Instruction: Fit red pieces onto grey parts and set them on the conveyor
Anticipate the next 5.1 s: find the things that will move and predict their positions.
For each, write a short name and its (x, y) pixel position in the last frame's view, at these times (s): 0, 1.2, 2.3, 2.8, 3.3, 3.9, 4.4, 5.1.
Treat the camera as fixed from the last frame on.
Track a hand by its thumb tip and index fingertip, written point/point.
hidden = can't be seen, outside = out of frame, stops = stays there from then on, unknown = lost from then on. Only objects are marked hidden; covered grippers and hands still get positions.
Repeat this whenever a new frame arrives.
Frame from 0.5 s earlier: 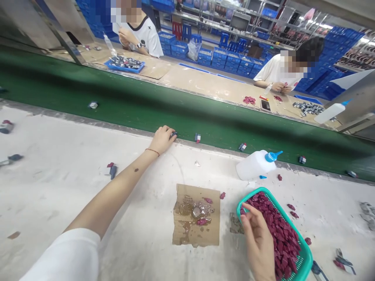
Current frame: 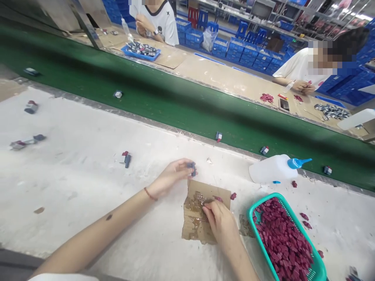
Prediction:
grey plastic part: (192, 169) (186, 190) (207, 199) (211, 182) (220, 129) stops
grey plastic part: (118, 94) (118, 94) (118, 94) (118, 94) (118, 94) (183, 111) (205, 176) (200, 187)
small red piece: (204, 204) (194, 191) (214, 199) (218, 182) (225, 130) stops
small red piece: hidden hidden hidden hidden (269, 214) (224, 216) (207, 209) (217, 204)
left hand: (197, 169)/(194, 166) (199, 201)/(201, 206) (199, 209)/(200, 204) (202, 182)/(199, 174) (189, 126)/(189, 118) (181, 115)/(184, 110) (208, 177)/(206, 171) (204, 193)/(204, 195)
right hand: (207, 206)/(205, 214) (208, 198)/(208, 204) (244, 206)/(239, 206) (263, 209)/(259, 208) (269, 216)/(264, 213) (223, 214)/(222, 214) (210, 207)/(208, 216) (222, 203)/(218, 204)

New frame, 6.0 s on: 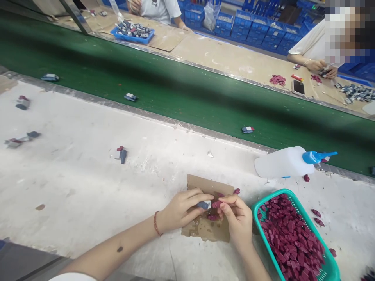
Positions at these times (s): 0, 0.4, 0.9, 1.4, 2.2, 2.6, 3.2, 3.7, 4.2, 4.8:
grey plastic part: (204, 205) (205, 206) (207, 208) (206, 209) (203, 124) stops
grey plastic part: (131, 97) (131, 97) (131, 97) (131, 97) (169, 108) (178, 111) (177, 191) (185, 200) (197, 200) (199, 202)
small red piece: (216, 205) (215, 205) (214, 205) (227, 216) (213, 132) stops
small red piece: hidden hidden hidden hidden hidden (278, 219) (205, 210) (206, 208) (211, 203) (207, 203)
left hand: (204, 206)/(213, 199) (204, 206)/(215, 198) (203, 208)/(215, 199) (205, 205)/(211, 198) (182, 119)/(184, 109) (185, 113)/(182, 106) (195, 183)/(194, 179) (195, 192)/(196, 188) (201, 205)/(198, 198) (203, 207)/(199, 201)
right hand: (221, 200)/(218, 203) (218, 199)/(216, 208) (215, 203)/(212, 211) (247, 205)/(237, 206) (269, 210)/(266, 205) (273, 214)/(266, 207) (210, 207)/(207, 212) (211, 205)/(207, 207) (215, 201)/(215, 205) (209, 204)/(206, 210)

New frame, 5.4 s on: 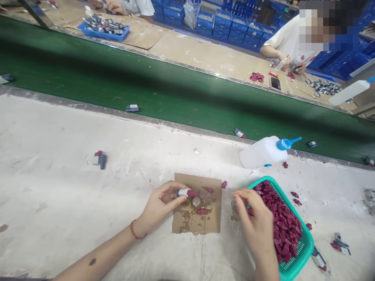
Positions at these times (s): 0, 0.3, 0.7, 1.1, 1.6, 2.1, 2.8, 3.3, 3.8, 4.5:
grey plastic part: (183, 192) (178, 177) (185, 129) (193, 123) stops
grey plastic part: (133, 108) (133, 108) (133, 108) (154, 112) (167, 129) (164, 182) (171, 185) (180, 188) (183, 194) (190, 197)
small red piece: (191, 194) (188, 177) (192, 131) (200, 127) stops
small red piece: hidden hidden hidden (256, 208) (204, 199) (190, 203) (197, 194) (198, 193) (193, 194) (197, 197)
left hand: (188, 196)/(187, 190) (185, 176)/(181, 169) (183, 129)/(186, 123) (160, 117)/(161, 109) (176, 132)/(171, 130) (182, 178)/(180, 171) (187, 189)/(186, 183) (191, 192)/(191, 187) (192, 196)/(191, 190) (195, 199)/(192, 193)
right hand: (235, 197)/(229, 198) (250, 204)/(245, 205) (252, 203)/(254, 208) (256, 203)/(252, 197) (206, 197)/(206, 207) (198, 197)/(200, 209) (205, 194)/(205, 194) (204, 196)/(201, 194) (202, 198)/(196, 199) (203, 201)/(192, 200)

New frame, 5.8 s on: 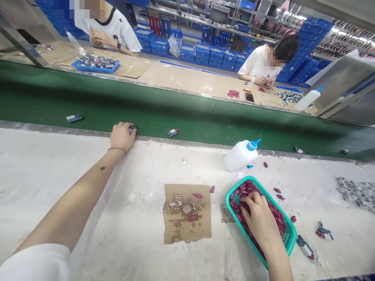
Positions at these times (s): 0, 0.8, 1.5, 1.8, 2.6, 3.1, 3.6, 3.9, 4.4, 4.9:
grey plastic part: (132, 129) (159, 185) (156, 186) (162, 188) (166, 195) (168, 199) (166, 177) (164, 145) (167, 134) (167, 134)
grey plastic part: (74, 119) (74, 119) (74, 119) (74, 119) (74, 119) (74, 119) (74, 119) (74, 119) (158, 130) (154, 145)
small red piece: hidden (192, 194) (168, 198) (177, 192) (171, 193) (172, 197) (173, 176) (171, 144) (173, 133) (173, 133)
small red piece: hidden hidden hidden hidden hidden hidden hidden hidden (243, 194) (206, 205)
left hand: (136, 129)/(137, 126) (178, 192)/(178, 189) (174, 191)/(178, 187) (178, 199)/(178, 193) (176, 203)/(184, 199) (179, 206)/(185, 202) (175, 187)/(178, 181) (172, 148)/(174, 143) (164, 132)/(166, 129) (163, 144)/(167, 146)
right hand: (246, 203)/(240, 202) (204, 193)/(205, 201) (182, 203)/(184, 213) (192, 193)/(193, 202) (185, 200)/(185, 204) (183, 207)/(181, 213) (237, 196)/(233, 195) (242, 193)/(239, 196) (244, 190)/(243, 191) (208, 200)/(211, 207)

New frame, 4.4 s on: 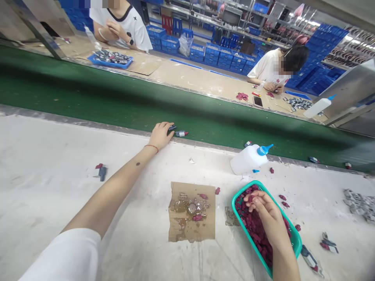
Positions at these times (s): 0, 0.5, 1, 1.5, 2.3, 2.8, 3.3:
grey plastic part: (172, 129) (172, 144) (172, 182) (173, 188) (178, 195) (178, 197) (187, 159)
small red piece: (250, 199) (214, 207) (189, 205) (197, 201) (192, 202) (190, 203) (192, 160)
left hand: (173, 131)/(176, 127) (173, 143)/(176, 145) (182, 184)/(184, 184) (184, 197)/(183, 194) (186, 206)/(185, 204) (185, 207)/(187, 204) (188, 162)/(187, 159)
right hand: (253, 196)/(250, 196) (216, 203)/(218, 210) (192, 201)/(193, 212) (195, 197)/(199, 205) (195, 196)/(197, 205) (190, 197)/(193, 208) (211, 195)/(205, 198)

